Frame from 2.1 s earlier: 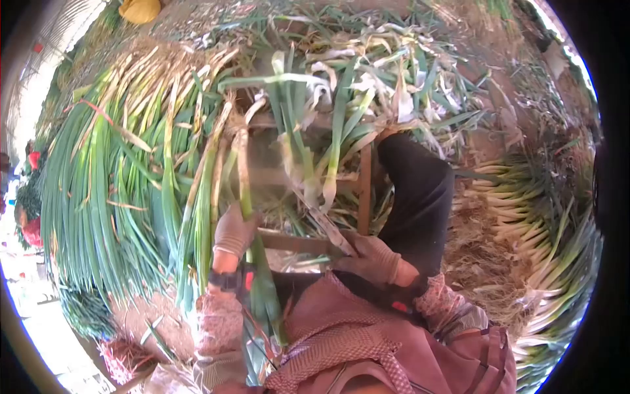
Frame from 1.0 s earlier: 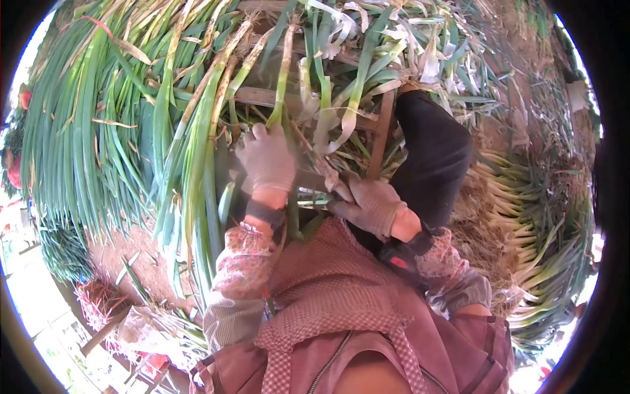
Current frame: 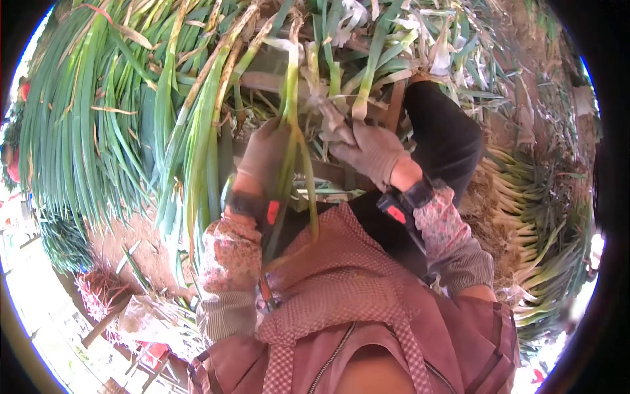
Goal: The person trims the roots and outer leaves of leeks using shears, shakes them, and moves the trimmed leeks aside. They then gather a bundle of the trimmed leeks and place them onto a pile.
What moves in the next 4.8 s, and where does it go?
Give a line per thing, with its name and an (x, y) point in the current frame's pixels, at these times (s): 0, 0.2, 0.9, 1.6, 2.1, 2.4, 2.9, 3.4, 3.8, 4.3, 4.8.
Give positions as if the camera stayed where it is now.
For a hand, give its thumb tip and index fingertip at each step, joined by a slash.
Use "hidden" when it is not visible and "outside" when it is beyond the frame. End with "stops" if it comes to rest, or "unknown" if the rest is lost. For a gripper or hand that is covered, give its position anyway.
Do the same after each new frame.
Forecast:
metal trimming tool with hose: (332, 118) (337, 146) (359, 135) (372, 141) (332, 109) (322, 99) (388, 143) (388, 143) (388, 143) (388, 143) (381, 136)
long slender leek: (289, 118) (287, 126) (297, 130) (295, 133) (302, 138) (298, 127) (290, 155) (304, 152) (316, 218) (313, 149) (311, 155)
left hand: (290, 127)/(291, 121) (279, 128)/(286, 123) (295, 134)/(297, 123) (295, 143)/(299, 132) (285, 139)/(287, 135) (314, 150)/(292, 133) (295, 198)/(291, 161) (294, 196)/(299, 146) (286, 280)/(304, 237) (315, 174)/(310, 150) (324, 164)/(303, 144)
right hand: (336, 148)/(354, 134) (344, 185)/(357, 162) (352, 145)/(366, 115) (464, 25)/(470, 25) (314, 131)/(326, 130) (311, 109)/(321, 105) (372, 31)/(375, 31) (311, 125)/(292, 119) (456, 31)/(462, 23) (395, 136)/(399, 104) (388, 164)/(386, 159)

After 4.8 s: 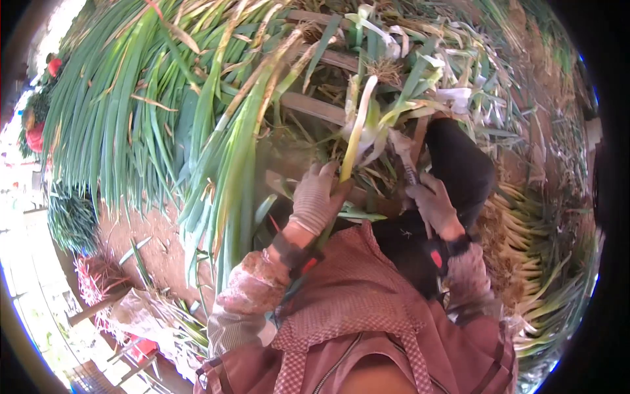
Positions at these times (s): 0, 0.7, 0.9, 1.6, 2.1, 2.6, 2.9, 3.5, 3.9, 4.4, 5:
metal trimming tool with hose: (407, 163) (356, 150) (362, 115) (377, 147) (379, 177) (369, 160) (368, 115) (367, 121) (367, 131) (371, 137) (340, 163)
thick leafy leek: hidden (249, 109) (253, 112) (292, 88) (329, 141) (326, 140) (326, 138) (314, 122) (343, 143) (325, 150) (325, 150)
leek with brown-streaked stem: hidden hidden hidden (262, 131) (262, 131) (262, 131) (262, 131) (262, 131) (262, 131) (278, 121) (285, 124)
left hand: (353, 184)/(335, 164) (340, 131)/(339, 129) (252, 90)/(246, 90) (291, 110)/(272, 101) (341, 150)/(317, 134) (341, 148)/(316, 132) (340, 149)/(317, 129) (319, 129)/(322, 130) (340, 155)/(328, 150) (289, 128)/(273, 119) (284, 129)/(273, 119)
right hand: (408, 190)/(407, 186) (354, 187)/(351, 155) (366, 158)/(359, 144) (381, 193)/(386, 166) (377, 214)/(388, 197) (368, 190)/(383, 178) (364, 135)/(381, 131) (362, 146)/(380, 142) (367, 159)/(383, 154) (370, 170)/(383, 161) (350, 198)/(355, 179)

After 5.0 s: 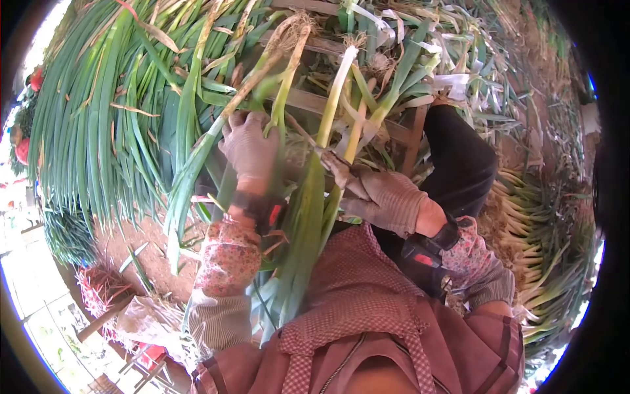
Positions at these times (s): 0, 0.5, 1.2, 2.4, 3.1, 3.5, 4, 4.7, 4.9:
metal trimming tool with hose: (339, 170) (333, 113) (329, 67) (356, 71) (345, 105) (351, 123) (325, 165) (328, 103) (336, 73)
leek with brown-streaked stem: (275, 123) (280, 121) (276, 114) (296, 132) stops
leek with tan stem: (207, 143) (207, 143) (207, 143) (207, 143) (211, 133) (272, 111) (254, 122) (259, 113) (260, 111)
left hand: (273, 128)/(261, 118) (289, 132)/(274, 120) (287, 128)/(278, 120) (304, 149)/(297, 133) (217, 137)/(206, 135) (281, 113)/(263, 98) (267, 133)/(253, 117) (271, 125)/(256, 111) (272, 126)/(258, 112)
right hand: (350, 203)/(354, 181) (336, 143)/(358, 134) (328, 90)/(342, 81) (351, 96)/(370, 96) (348, 131)/(366, 124) (356, 149)/(370, 141) (335, 196)/(346, 170) (331, 133)/(353, 124) (336, 98)/(349, 89)

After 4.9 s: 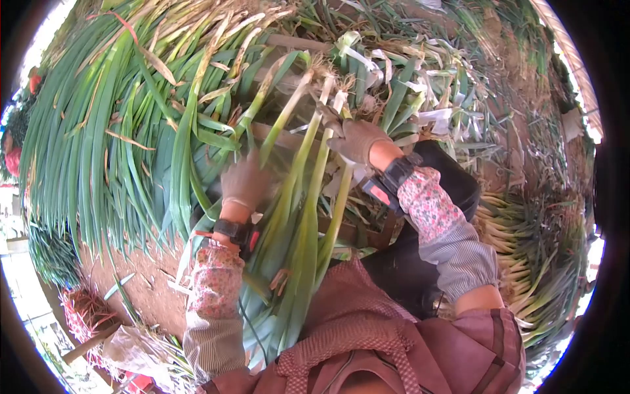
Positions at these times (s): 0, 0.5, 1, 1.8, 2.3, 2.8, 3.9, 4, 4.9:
metal trimming tool with hose: (331, 118) (352, 135) (358, 115) (300, 158) (311, 167) (302, 164) (290, 93) (286, 82) (363, 125)
leek with tan stem: (262, 158) (274, 147) (306, 165) hidden hidden hidden hidden hidden hidden
leek with curved stem: (245, 120) (245, 120) (245, 120) (242, 120) (250, 113) (252, 134) (252, 131) (252, 131) (292, 154)
left hand: (268, 169)/(254, 154) (277, 167)/(275, 157) (308, 185)/(288, 157) (233, 130)/(230, 126) (253, 125)/(238, 117) (254, 144)/(239, 130) (248, 143)/(243, 139) (250, 142)/(244, 138) (302, 167)/(288, 145)
right hand: (330, 143)/(342, 134) (347, 162)/(359, 154) (353, 134)/(370, 135) (311, 183)/(328, 167) (322, 195)/(334, 186) (310, 191)/(328, 174) (291, 114)/(299, 104) (291, 104)/(290, 94) (360, 150)/(376, 145)

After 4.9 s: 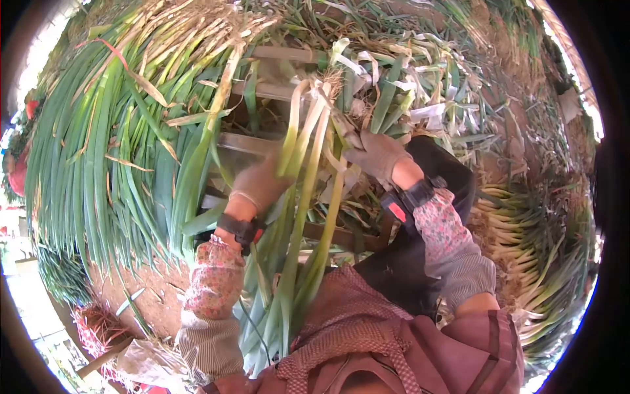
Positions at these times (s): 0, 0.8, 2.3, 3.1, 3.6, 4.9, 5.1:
metal trimming tool with hose: (348, 132) (323, 146) (285, 127) (312, 114) (376, 140) (401, 157) (401, 157)
long slender leek: (330, 225) (330, 225) (330, 225) (330, 225) (330, 225) (325, 238) (345, 242)
leek with yellowish stem: (212, 123) (217, 147) (227, 166) (243, 170) (268, 154) hidden hidden
left hand: (292, 179)/(278, 157) (217, 158)/(213, 154) (231, 170)/(226, 163) (256, 177)/(239, 168) (302, 193)/(258, 154) (311, 196)/(281, 149) (309, 198)/(277, 149)
right hand: (346, 158)/(363, 150) (330, 170)/(351, 163) (293, 154)/(315, 139) (311, 132)/(335, 127) (376, 162)/(391, 159) (334, 215)/(338, 221) (346, 207)/(335, 204)

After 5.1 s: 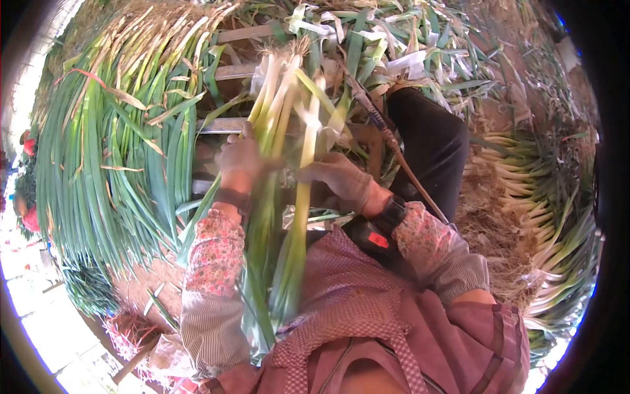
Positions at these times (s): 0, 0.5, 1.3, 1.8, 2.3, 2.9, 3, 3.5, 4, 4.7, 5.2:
long slender leek: (302, 202) (301, 179) hidden hidden hidden hidden hidden hidden hidden hidden hidden
bundle of trimmed leeks: (266, 153) (272, 151) (235, 139) (192, 238) (190, 254) (182, 269) (184, 271) (197, 262) (189, 272) (212, 258) (233, 249)
peeled leaf scraps: hidden hidden hidden hidden (240, 73) (243, 67) (226, 54) (223, 62) (245, 46) (339, 38) (421, 48)
left hand: (282, 165)/(244, 123) (281, 164)/(238, 122) (257, 189)/(208, 124) (216, 270)/(153, 210) (217, 265)/(164, 232) (203, 283)/(164, 252) (205, 279)/(162, 249) (212, 275)/(172, 241) (209, 282)/(173, 247) (226, 272)/(185, 240) (235, 263)/(194, 235)
right hand: (303, 166)/(296, 165) (287, 134)/(286, 138) (232, 109)/(215, 120) (184, 202)/(175, 191) (166, 115)/(165, 118) (249, 56)/(270, 36) (213, 108)/(237, 79) (220, 77)/(222, 72) (253, 94)/(259, 71) (223, 118)/(198, 82) (264, 216)/(241, 201)

